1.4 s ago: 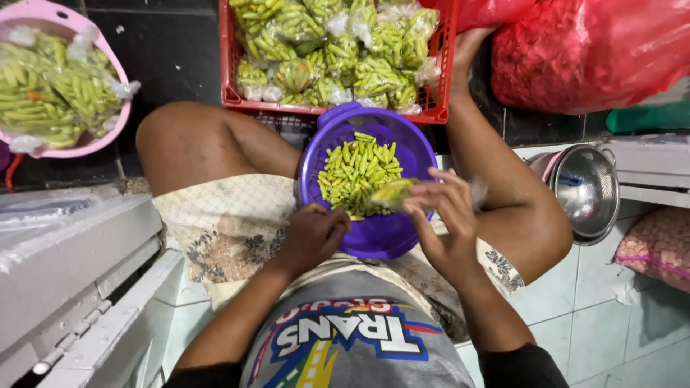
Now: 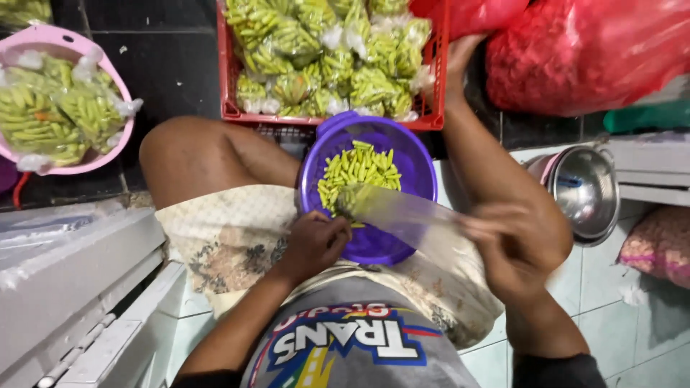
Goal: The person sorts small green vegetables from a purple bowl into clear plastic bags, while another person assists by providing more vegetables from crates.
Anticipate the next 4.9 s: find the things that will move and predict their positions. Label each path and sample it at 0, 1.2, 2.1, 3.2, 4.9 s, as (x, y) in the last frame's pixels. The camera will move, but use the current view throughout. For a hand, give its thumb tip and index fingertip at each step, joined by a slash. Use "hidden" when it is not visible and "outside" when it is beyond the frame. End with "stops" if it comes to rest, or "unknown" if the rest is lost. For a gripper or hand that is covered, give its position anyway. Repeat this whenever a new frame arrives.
clear bag of green chilies: (356, 200) outside stops
clear bag of green chilies: (250, 15) (250, 15) (339, 59) (423, 203) (417, 18)
right hand: (474, 227)/(475, 223) outside (366, 31)/outside (435, 204)/(438, 200) unknown

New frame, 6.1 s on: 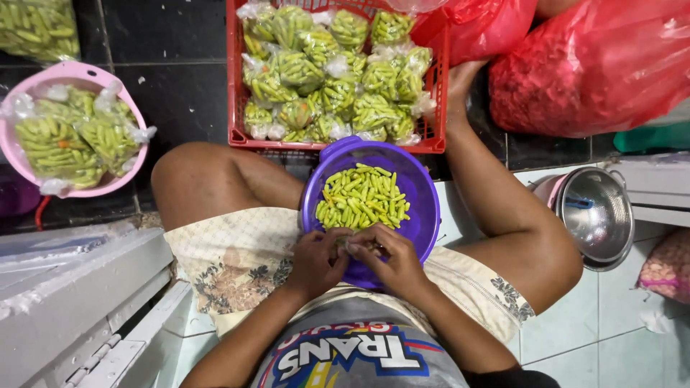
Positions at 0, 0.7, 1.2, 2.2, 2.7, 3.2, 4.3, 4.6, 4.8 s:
clear bag of green chilies: (347, 247) (355, 238) (351, 255) (428, 239) (450, 238) (472, 233) (390, 218) (383, 192) (379, 113)
left hand: (342, 248)/(353, 234) (350, 250)/(345, 260) (340, 255)/(349, 264) (353, 291)/(386, 277) (364, 295)/(377, 288) (363, 292)/(370, 283) (344, 253)/(337, 211) stops
right hand: (355, 249)/(353, 241) (400, 235)/(397, 214) (361, 235)/(343, 228) (444, 241)/(438, 215) (468, 234)/(466, 207) (500, 223)/(493, 207) (531, 253)/(538, 249) (597, 169)/(618, 145) (594, 100)/(633, 64)

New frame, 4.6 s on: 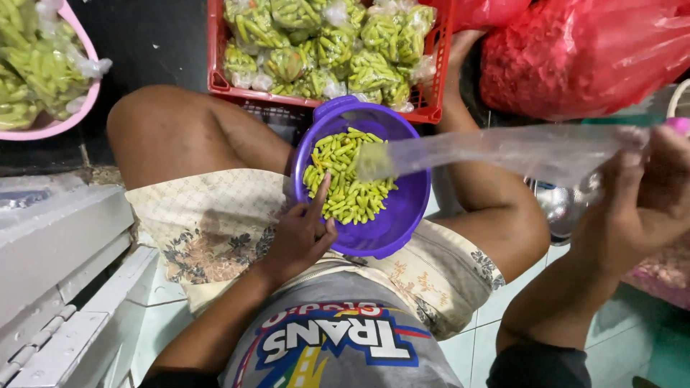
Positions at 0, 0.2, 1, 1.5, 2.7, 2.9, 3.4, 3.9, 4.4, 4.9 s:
clear bag of green chilies: (374, 162) (374, 73) (415, 19) (415, 19) (415, 19) (415, 19) (415, 19) (415, 19) hidden hidden
clear bag of green chilies: hidden hidden (332, 45) (332, 45) (353, 206) (333, 229) (350, 233) (366, 101) (333, 41) (309, 43)
clear bag of green chilies: hidden hidden hidden hidden hidden hidden hidden (392, 7) (388, 18) (386, 24)
left hand: (333, 225)/(331, 179) (331, 223)/(331, 179) (325, 216)/(328, 177) (324, 217)/(336, 186) (326, 215)/(342, 194) (335, 229)/(344, 210) (340, 233)/(343, 233) (332, 226)/(338, 179) (333, 227)/(350, 208) (328, 220)/(346, 196)
right hand: (619, 155)/(652, 133) (618, 83)/(663, 48) outside (333, 45)/(341, 1) (376, 222)/(371, 202) (351, 244)/(344, 221) (447, 266)/(444, 275) (552, 101)/(570, 122) (330, 17)/(330, 3) (403, 67)/(419, 34)

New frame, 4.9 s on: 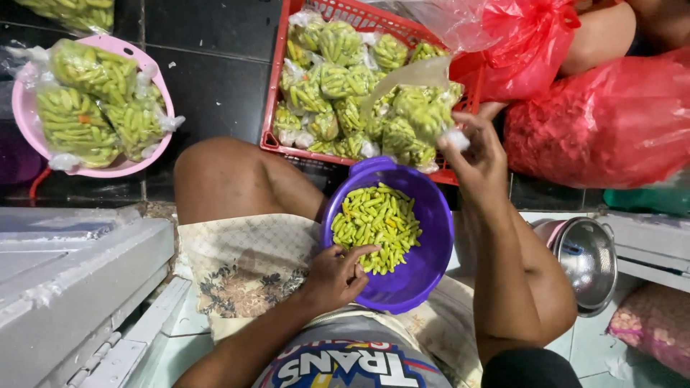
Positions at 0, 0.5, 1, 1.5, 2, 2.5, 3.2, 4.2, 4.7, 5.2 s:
clear bag of green chilies: (423, 112) (379, 270) (375, 248) (382, 256) (379, 260) (373, 98) (387, 85) (387, 85) (387, 85) hidden
clear bag of green chilies: hidden hidden hidden hidden (352, 152) (352, 152) (353, 143) (368, 270) (382, 204) hidden
left hand: (358, 267)/(377, 247) (364, 271)/(383, 255) (370, 276)/(367, 267) (365, 270)/(368, 272) (357, 271)/(368, 249) (348, 259)/(354, 222) (343, 254)/(351, 221) (363, 279)/(372, 268) (357, 270)/(354, 222) (355, 265)/(363, 228)
right hand: (435, 145)/(450, 121) (386, 286)/(388, 256) (370, 285)/(358, 268) (449, 333)/(445, 277) (376, 281)/(368, 241) (384, 127)/(414, 96) (428, 111)/(458, 96) (388, 265)/(389, 270) (541, 248)/(568, 257) unknown

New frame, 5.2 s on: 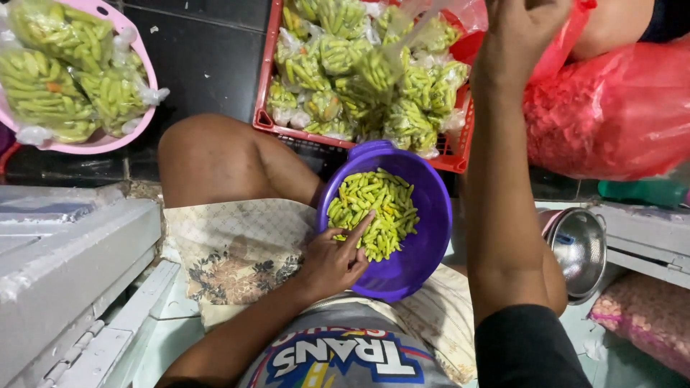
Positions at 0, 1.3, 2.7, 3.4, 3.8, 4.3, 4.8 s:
clear bag of green chilies: hidden (409, 51) hidden (377, 74) stops
left hand: (359, 248)/(370, 211) (365, 252)/(376, 249) (366, 253)/(376, 253) (369, 250)/(380, 246) (370, 250)/(378, 248) stops

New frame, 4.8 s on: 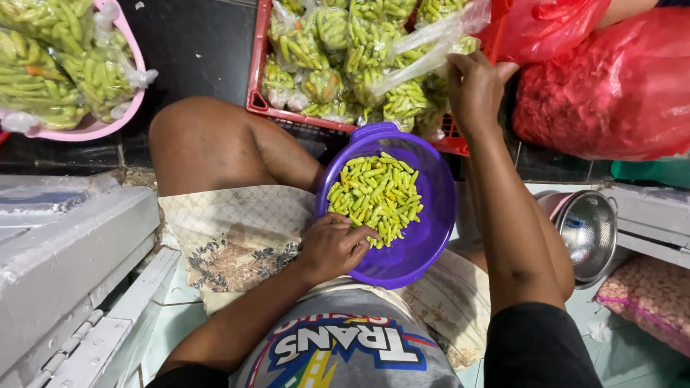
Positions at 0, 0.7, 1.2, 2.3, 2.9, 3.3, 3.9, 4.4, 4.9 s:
clear bag of green chilies: hidden (462, 70) (387, 217) (396, 213) (409, 33) (402, 24) stops
left hand: (363, 237)/(372, 235) (362, 236)/(372, 232) (356, 235)/(372, 205) (364, 233)/(372, 199) (359, 235)/(379, 215) (361, 238)/(376, 227) (362, 236)/(372, 233) stops
right hand: (453, 71)/(453, 60) (502, 100)/(509, 65) (416, 227)/(402, 219) (545, 254)/(551, 270) outside (402, 52)/(413, 33) (435, 12)/outside (424, 76)/(423, 53) (400, 69)/(426, 24)

